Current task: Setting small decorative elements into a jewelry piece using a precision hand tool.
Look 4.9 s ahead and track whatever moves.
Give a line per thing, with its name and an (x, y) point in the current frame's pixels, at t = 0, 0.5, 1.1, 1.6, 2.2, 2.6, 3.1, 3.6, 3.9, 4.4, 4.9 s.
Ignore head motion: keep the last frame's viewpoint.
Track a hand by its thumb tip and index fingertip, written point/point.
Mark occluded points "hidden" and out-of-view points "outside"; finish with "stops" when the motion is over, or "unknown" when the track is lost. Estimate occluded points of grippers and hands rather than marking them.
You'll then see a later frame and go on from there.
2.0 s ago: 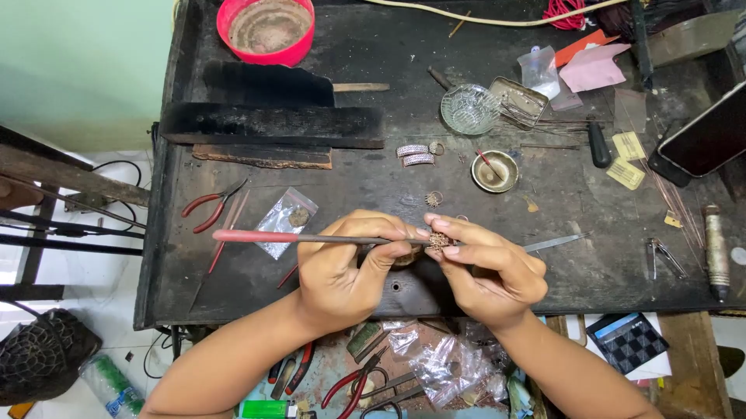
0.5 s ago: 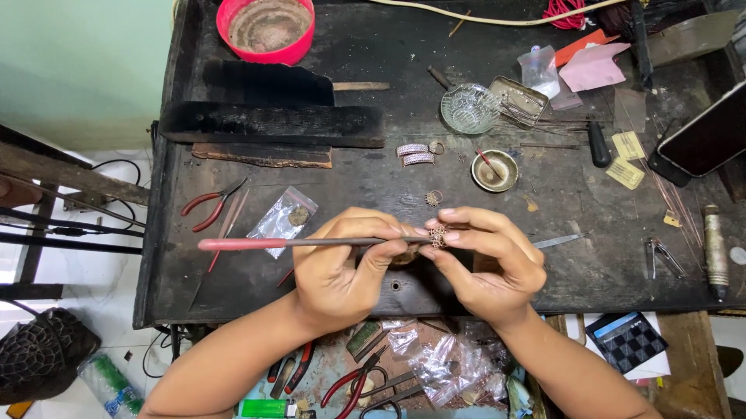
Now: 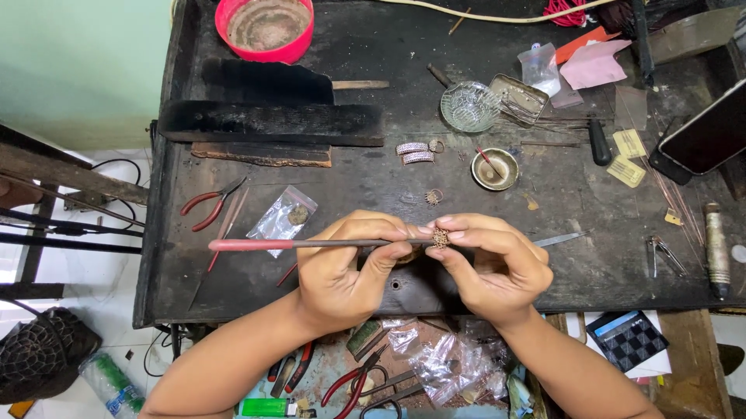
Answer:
left hand: (403, 238)/(399, 238) (413, 245)/(410, 247) (402, 244)/(398, 241) (398, 244)/(397, 243) (401, 240)/(397, 243) (391, 242)/(388, 244) (399, 239)/(396, 241) (414, 240)/(405, 242) (413, 242)/(407, 248) (408, 238)/(415, 248) (408, 238)/(413, 242)
right hand: (433, 246)/(453, 242) (434, 246)/(454, 244) (433, 247)/(455, 245) (435, 250)/(453, 249) (432, 248)/(447, 258) (431, 255)/(448, 262) (435, 254)/(451, 263) (436, 253)/(453, 262) (436, 253)/(452, 262) (433, 252)/(449, 257) (437, 249)/(452, 250)

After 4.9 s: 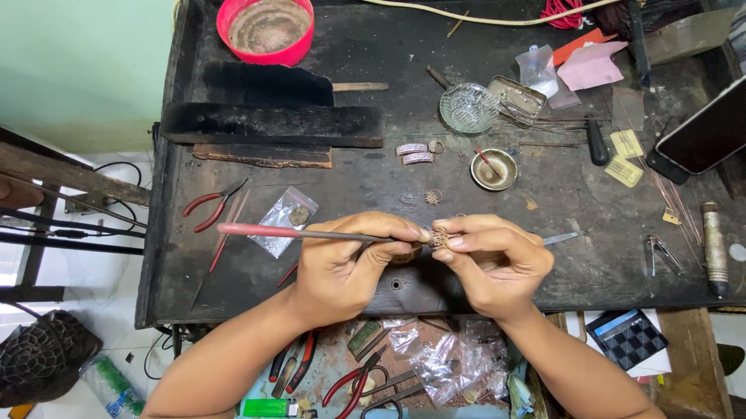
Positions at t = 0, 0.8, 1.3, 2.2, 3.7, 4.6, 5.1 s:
long red-handled metal file: (324, 235) (326, 215) (325, 220) (327, 236) (329, 251) (325, 236) (325, 233)
right hand: (435, 247)/(450, 248) (436, 248)/(457, 248) (432, 248)/(452, 245) (430, 243)/(447, 250) (429, 241)/(446, 246) (428, 241)/(453, 230) (429, 241)/(445, 242)

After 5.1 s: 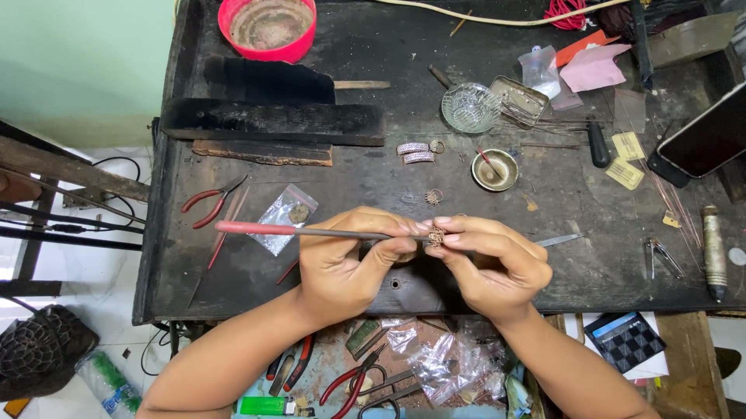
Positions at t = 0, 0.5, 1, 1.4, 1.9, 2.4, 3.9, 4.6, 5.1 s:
long red-handled metal file: (323, 233) (325, 256) (324, 259) (306, 234) (316, 238) (317, 241) (301, 235) (330, 199) (336, 194)
copper filigree cluster ring: (436, 237) (439, 244) (440, 243) (438, 241) (440, 240) (436, 238) (441, 250) (437, 255) (436, 255)
left hand: (414, 237)/(405, 237) (421, 250)/(408, 248) (421, 250)/(417, 248) (397, 235)/(391, 237) (406, 237)/(397, 238) (410, 240)/(400, 240) (375, 260)/(385, 256) (401, 238)/(404, 236) (405, 240)/(410, 228)
right hand: (428, 242)/(444, 243) (430, 246)/(448, 252) (431, 246)/(449, 254) (423, 246)/(445, 257) (430, 248)/(454, 243) (427, 245)/(447, 247) (433, 260)/(452, 253) stops

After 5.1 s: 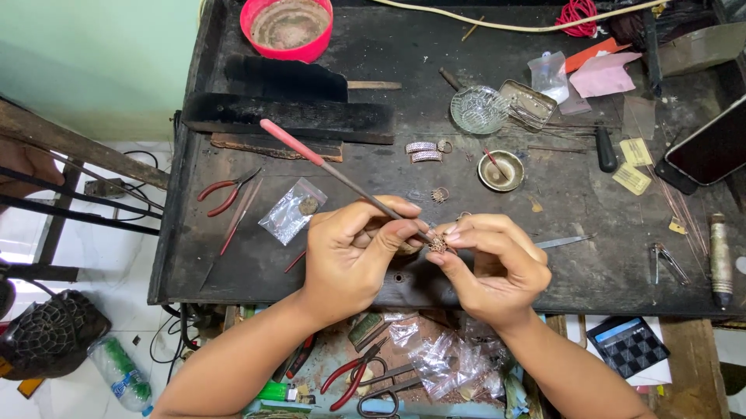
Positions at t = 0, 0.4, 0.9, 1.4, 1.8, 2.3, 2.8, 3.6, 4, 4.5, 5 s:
long red-handled metal file: (345, 180) (344, 186) (342, 188) (306, 212) (452, 390) (444, 350) stops
copper filigree cluster ring: (438, 243) (438, 245) (435, 247) (429, 247) (445, 255) (443, 270) (421, 271) (419, 268) stops
left hand: (409, 225)/(414, 215) (407, 226)/(414, 218) (408, 226)/(409, 221) (384, 227)/(392, 224) (416, 379)/(414, 373) (422, 301)/(415, 289) (418, 294)/(408, 282) (412, 278)/(409, 269) (410, 273)/(407, 267) (405, 268)/(408, 259) (403, 265)/(405, 273)
right hand: (431, 250)/(451, 240) (432, 250)/(452, 243) (435, 249)/(451, 240) (425, 255)/(443, 245) (442, 263)/(461, 253) (445, 279)/(460, 264) (433, 278)/(438, 256) (429, 276)/(434, 262) (428, 277)/(435, 260) (416, 280)/(447, 260) (413, 282)/(446, 253)

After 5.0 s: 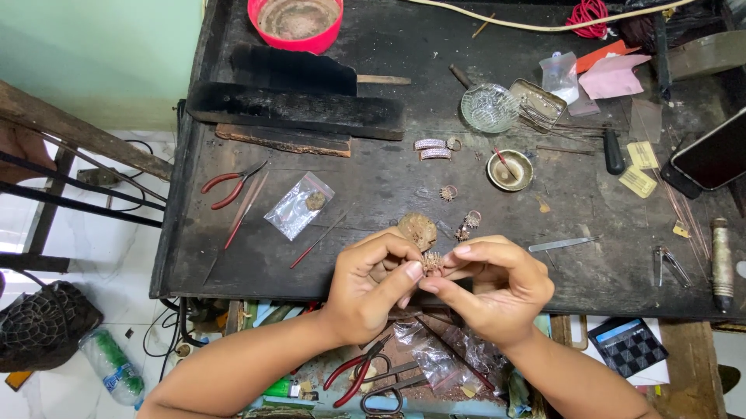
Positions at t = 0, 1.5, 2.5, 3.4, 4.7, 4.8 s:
copper filigree cluster ring: (432, 263) (434, 258) (436, 252) (445, 238) (450, 219) (448, 220)
left hand: (418, 265)/(419, 272) (417, 266)/(428, 244) (419, 264)/(422, 247) (394, 242)/(402, 209) (400, 223)/(405, 208) (405, 226)/(406, 211)
right hand: (426, 282)/(462, 253) (432, 274)/(466, 253) (430, 269)/(461, 241) (441, 251)/(456, 233) (446, 232)/(463, 212) (444, 233)/(462, 214)

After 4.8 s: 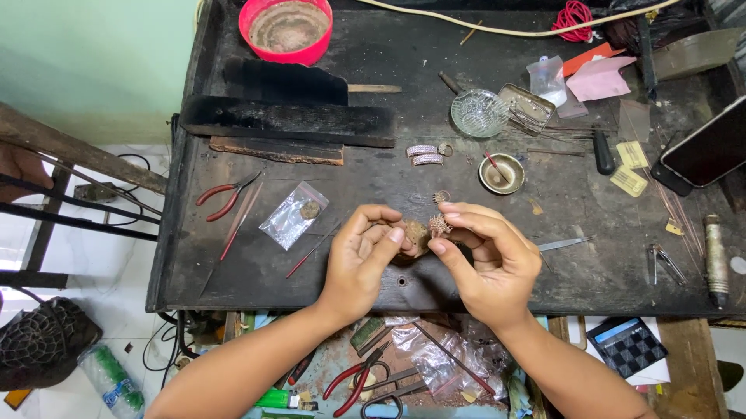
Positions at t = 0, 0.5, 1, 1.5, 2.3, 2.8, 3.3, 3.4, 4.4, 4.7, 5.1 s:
copper filigree cluster ring: (438, 226) (428, 245) (423, 261) (426, 281) (489, 190) (447, 189) (453, 189) stops
copper filigree cluster ring: (463, 223) (463, 223) (463, 223) (463, 223) (463, 223) (463, 223) (463, 223) (463, 223) (458, 201) (429, 210) (421, 218)
left hand: (397, 232)/(398, 217) (408, 251)/(411, 239) (407, 260)/(414, 256) (406, 282)/(411, 271) (400, 238)/(405, 228) (400, 227)/(406, 222) (401, 226)/(408, 222) (399, 226)/(408, 223) (340, 181)/(341, 173) (337, 225)/(331, 218) (327, 232)/(331, 232)
right hand: (435, 239)/(451, 219) (426, 252)/(440, 234) (423, 259)/(437, 249) (434, 272)/(456, 265) (486, 187)/(499, 180) (448, 195)/(452, 181) (457, 191)/(451, 182) (457, 198)/(451, 184) (463, 210)/(455, 191) (426, 223)/(426, 203) (422, 227)/(424, 208)

